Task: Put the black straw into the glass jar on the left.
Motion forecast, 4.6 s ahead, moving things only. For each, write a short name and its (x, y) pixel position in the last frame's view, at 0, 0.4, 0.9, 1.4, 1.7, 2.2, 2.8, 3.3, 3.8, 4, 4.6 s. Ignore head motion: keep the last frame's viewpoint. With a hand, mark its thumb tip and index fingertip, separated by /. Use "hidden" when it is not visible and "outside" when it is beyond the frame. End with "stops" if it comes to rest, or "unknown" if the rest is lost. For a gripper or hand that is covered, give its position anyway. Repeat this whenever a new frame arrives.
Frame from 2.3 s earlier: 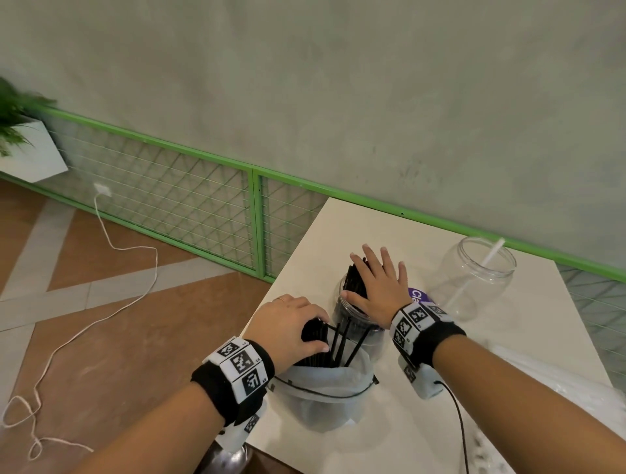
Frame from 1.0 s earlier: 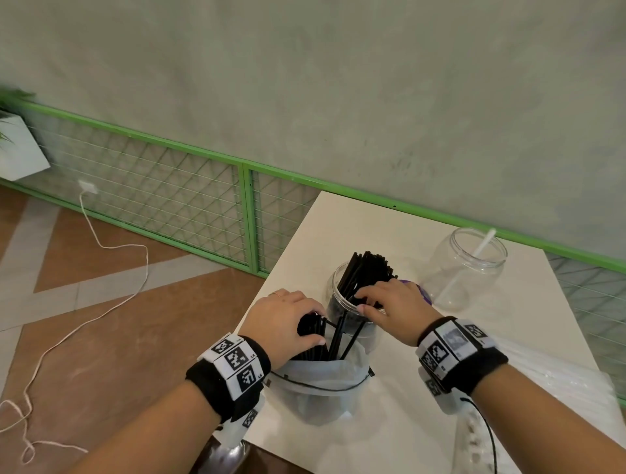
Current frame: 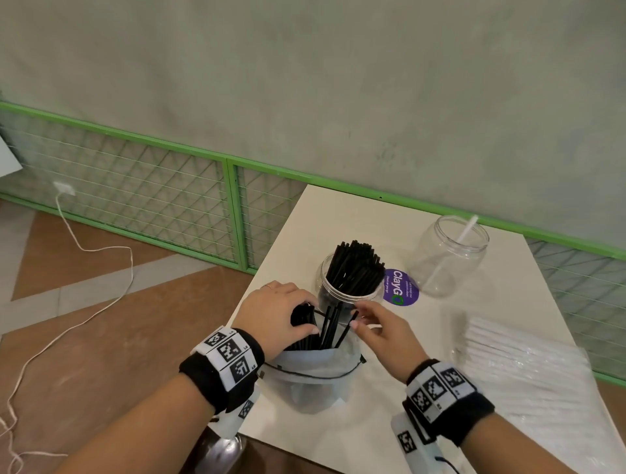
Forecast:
bundle of black straws: (306, 327) (301, 325) (298, 327) (299, 338) (302, 336) (300, 334) (299, 333) (302, 336) (301, 333) (301, 333) (283, 317)
handful of black straws: hidden hidden (320, 327) (355, 319) (406, 238) (352, 248) (347, 267) hidden hidden hidden hidden
left hand: (322, 325)/(318, 302) (312, 324)/(312, 301) (312, 328)/(311, 295) (312, 320)/(311, 310) (315, 320)/(314, 309) (312, 318)/(311, 306) (309, 317)/(307, 306) (314, 317)/(313, 306) (312, 316)/(312, 306) (313, 319)/(313, 307) (287, 333)/(284, 288)
right hand: (352, 323)/(351, 307) (301, 345)/(314, 293) (294, 345)/(307, 324) (342, 302)/(339, 307) (405, 206)/(408, 206) (339, 223)/(348, 222) (339, 276)/(366, 238) (331, 255)/(335, 243) (344, 247)/(350, 228) (328, 318)/(321, 310) (292, 349)/(308, 316)

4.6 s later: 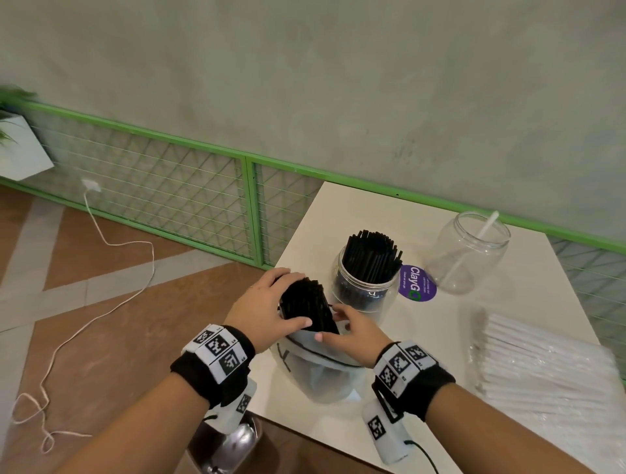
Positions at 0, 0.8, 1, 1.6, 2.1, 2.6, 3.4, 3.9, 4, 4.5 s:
bundle of black straws: (305, 305) (311, 312) (317, 322) (337, 332) (339, 333) (336, 329) (324, 323) (324, 329) (327, 329) (331, 331)
handful of black straws: hidden (334, 321) (349, 322) (394, 312) (377, 324) (376, 319) (337, 316) (357, 313) (368, 309) (389, 300)
left hand: (310, 320)/(306, 277) (324, 322)/(324, 286) (326, 316)/(324, 302) (337, 321)/(338, 312) (336, 320)/(338, 310) (334, 322)/(336, 312) (327, 322)/(329, 312) stops
right hand: (314, 336)/(328, 306) (316, 336)/(319, 327) (333, 332)/(338, 330) (378, 300)/(378, 306) (360, 327)/(364, 328) (373, 328)/(387, 305) (320, 339)/(333, 297) (337, 327)/(340, 322) (347, 317)/(350, 322) (369, 282)/(375, 289)

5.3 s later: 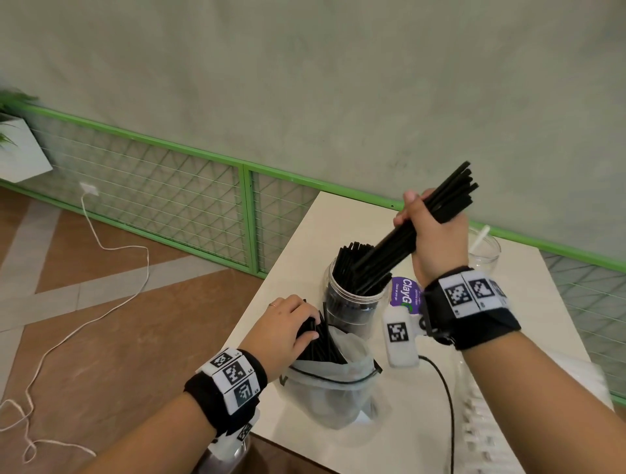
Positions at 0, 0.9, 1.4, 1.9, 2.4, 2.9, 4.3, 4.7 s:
bundle of black straws: (319, 344) (319, 343) (319, 342) (317, 340) (305, 346) (307, 347) (338, 355) (336, 353)
handful of black straws: (413, 232) (371, 269) hidden hidden hidden hidden hidden hidden
handful of black straws: hidden hidden hidden hidden (321, 341) (340, 336) (421, 231) (398, 229)
left hand: (318, 330)/(321, 321) (316, 330)/(319, 320) (317, 328)/(320, 319) (313, 329)/(317, 320) (303, 338)/(305, 331) (312, 335)/(315, 327) (336, 333)/(341, 326) (334, 333)/(338, 326)
right hand: (406, 191)/(413, 201) (358, 272)/(383, 260) (358, 271)/(362, 246) (338, 329)/(327, 322) (309, 365)/(328, 339) (322, 358)/(335, 343) (403, 211)/(407, 220) (385, 212)/(388, 219)

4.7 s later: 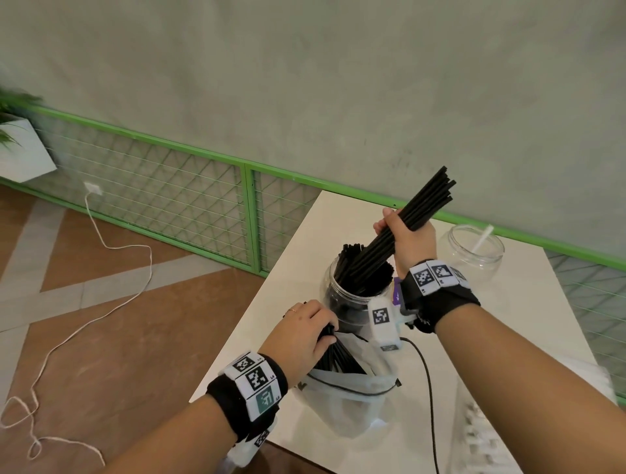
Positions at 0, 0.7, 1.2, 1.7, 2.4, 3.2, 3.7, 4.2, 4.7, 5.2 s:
bundle of black straws: (335, 355) (336, 353) (335, 353) (335, 354) (334, 352) (332, 348) (331, 348) (332, 348) (331, 348) (321, 346)
handful of black straws: (399, 229) (399, 241) (390, 244) (394, 222) (359, 271) hidden hidden hidden hidden hidden
left hand: (334, 334)/(338, 327) (335, 332)/(338, 326) (334, 332)/(337, 326) (333, 330)/(336, 323) (332, 330)/(335, 323) (330, 325)/(333, 318) (330, 323)/(331, 316) (329, 326)/(331, 319) (328, 326)/(330, 319) (321, 332)/(323, 323)
right hand: (386, 211)/(389, 219) (380, 229)/(383, 233) (376, 224)/(379, 228) (386, 201)/(384, 207) (361, 233)/(374, 214) (329, 266)/(335, 258) (358, 227)/(358, 221) (342, 279)/(364, 238) (372, 273)/(378, 258) (330, 364)/(336, 335)

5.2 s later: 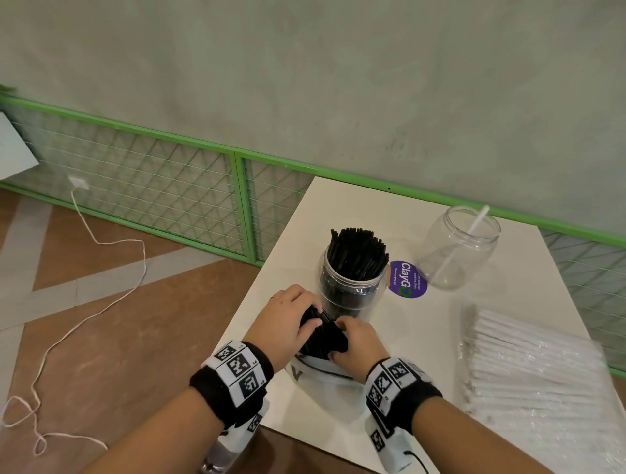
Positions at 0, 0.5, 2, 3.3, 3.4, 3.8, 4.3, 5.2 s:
handful of black straws: (335, 336) (327, 341) (403, 227) (355, 255) hidden hidden hidden hidden
right hand: (328, 351)/(334, 322) (320, 354)/(330, 341) (407, 188)/(411, 204) (360, 250)/(353, 241) (368, 242)/(360, 234) (376, 248)/(365, 236) (370, 262)/(366, 245) (334, 238)/(339, 232)

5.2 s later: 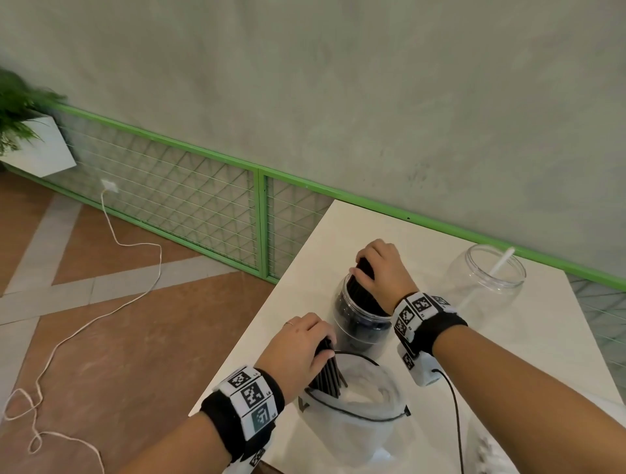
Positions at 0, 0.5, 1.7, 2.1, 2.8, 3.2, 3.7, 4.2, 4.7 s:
handful of black straws: hidden hidden (424, 269) (430, 243) (383, 239) (376, 250) (370, 258) (373, 284) hidden
left hand: (335, 348)/(338, 341) (334, 351)/(338, 344) (331, 342)/(345, 344) (328, 340)/(342, 343) stops
right hand: (351, 269)/(357, 262) (364, 327)/(362, 312) (420, 248)/(420, 251) (437, 212)/(437, 218) (359, 224)/(361, 228) (355, 233)/(357, 235) (349, 246)/(351, 247) (379, 243)/(395, 231) (345, 281)/(348, 256)

